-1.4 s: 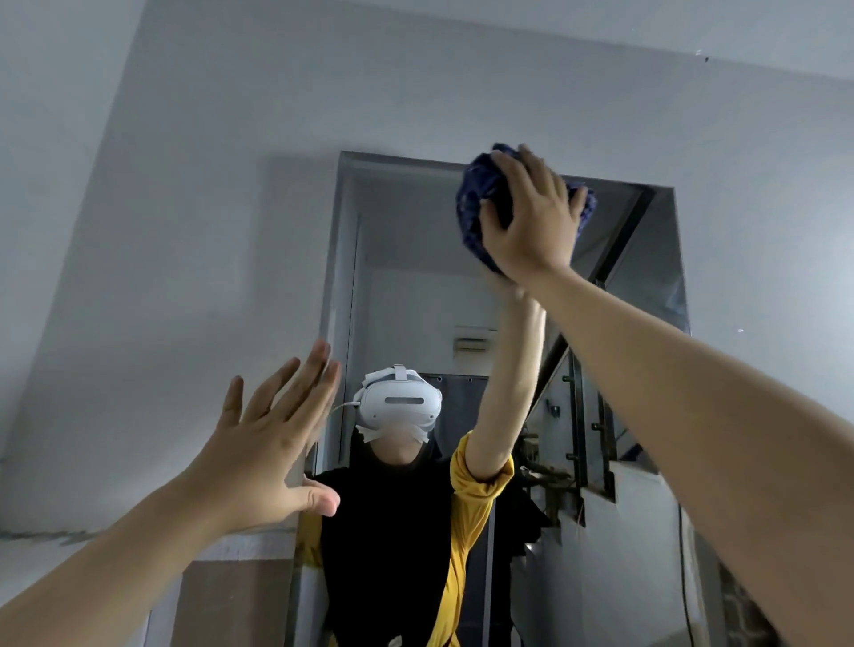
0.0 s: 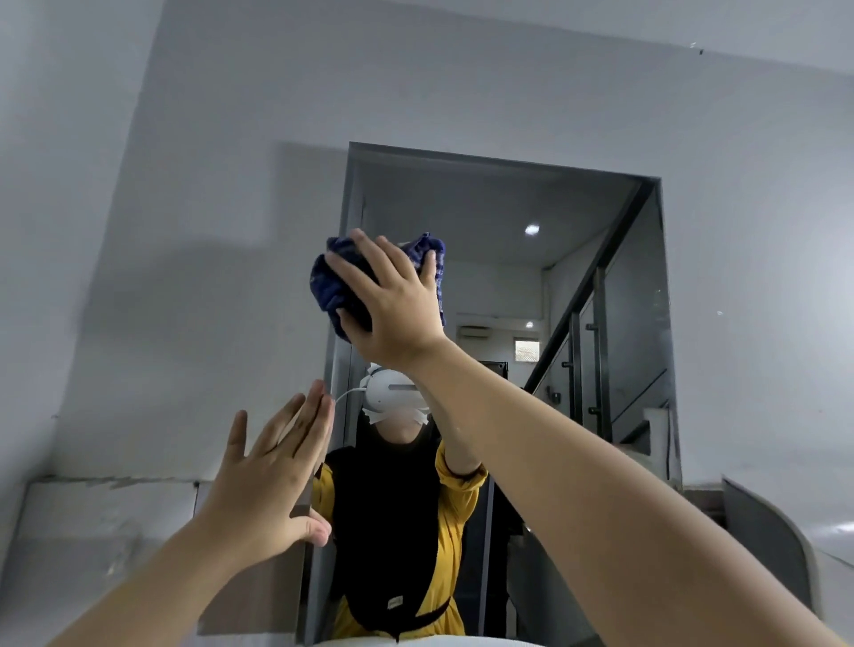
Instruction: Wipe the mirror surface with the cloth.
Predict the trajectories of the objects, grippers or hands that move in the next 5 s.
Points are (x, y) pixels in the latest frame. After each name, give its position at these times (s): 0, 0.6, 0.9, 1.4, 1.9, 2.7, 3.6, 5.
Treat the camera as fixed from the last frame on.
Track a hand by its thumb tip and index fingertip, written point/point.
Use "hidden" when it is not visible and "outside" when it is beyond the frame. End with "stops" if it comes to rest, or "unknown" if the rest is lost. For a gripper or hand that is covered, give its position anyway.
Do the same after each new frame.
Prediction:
blue plaid cloth: (374, 283) (603, 334) (615, 367) (344, 371) (531, 411) (446, 458) (527, 510) (361, 597)
left hand: (319, 569)/(321, 408) (348, 527)/(329, 401) (320, 546)/(320, 450) (310, 637)/(311, 495) (314, 615)/(310, 497) outside/(302, 549) outside/(302, 557) outside/(272, 578)
right hand: (345, 308)/(336, 260) (577, 340)/(594, 297) (590, 351)/(631, 328) (311, 393)/(317, 339) (505, 424)/(520, 372) (403, 465)/(444, 419) (506, 535)/(513, 476) (339, 627)/(318, 572)

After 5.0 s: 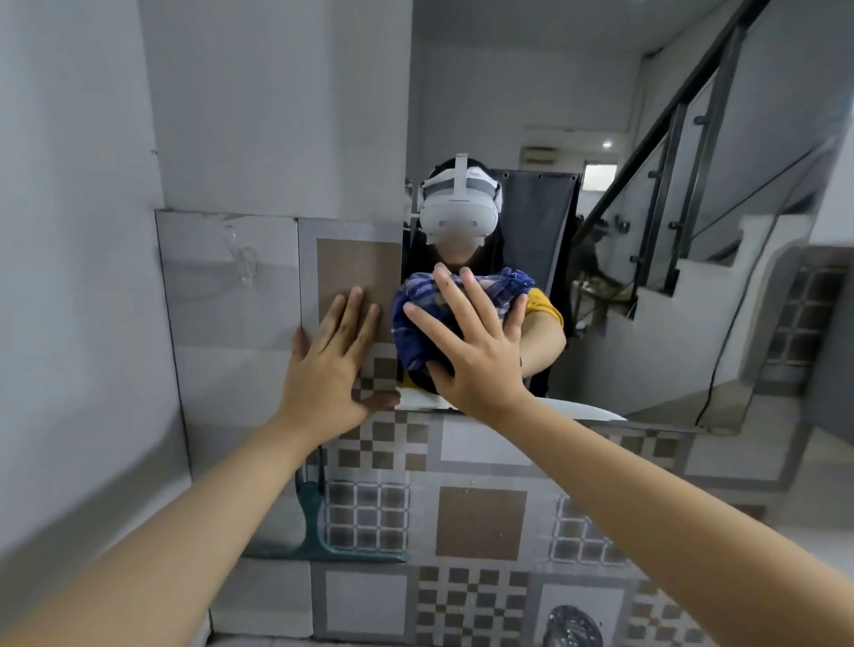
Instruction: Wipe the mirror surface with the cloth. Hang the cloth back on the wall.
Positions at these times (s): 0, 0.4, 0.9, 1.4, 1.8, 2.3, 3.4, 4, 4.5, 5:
blue plaid cloth: (451, 320) (614, 338) (691, 387) (479, 380) (397, 404) (305, 438) (239, 274) (241, 274) (230, 284) (232, 290)
left hand: (403, 399)/(373, 304) (405, 399)/(374, 305) (410, 405)/(375, 305) (381, 396)/(366, 305) (345, 395)/(343, 341) (294, 399)/(299, 366) (165, 207)/(198, 193) (162, 213)/(210, 194) (219, 250)/(222, 219) (219, 251)/(232, 231)
right hand: (433, 340)/(413, 298) (596, 357)/(593, 314) (678, 374)/(740, 371) (449, 388)/(495, 354) (373, 432)/(393, 378) (275, 463)/(310, 393) (239, 230)/(252, 211) (251, 217)/(228, 205) (224, 247)/(228, 216) (230, 251)/(232, 222)

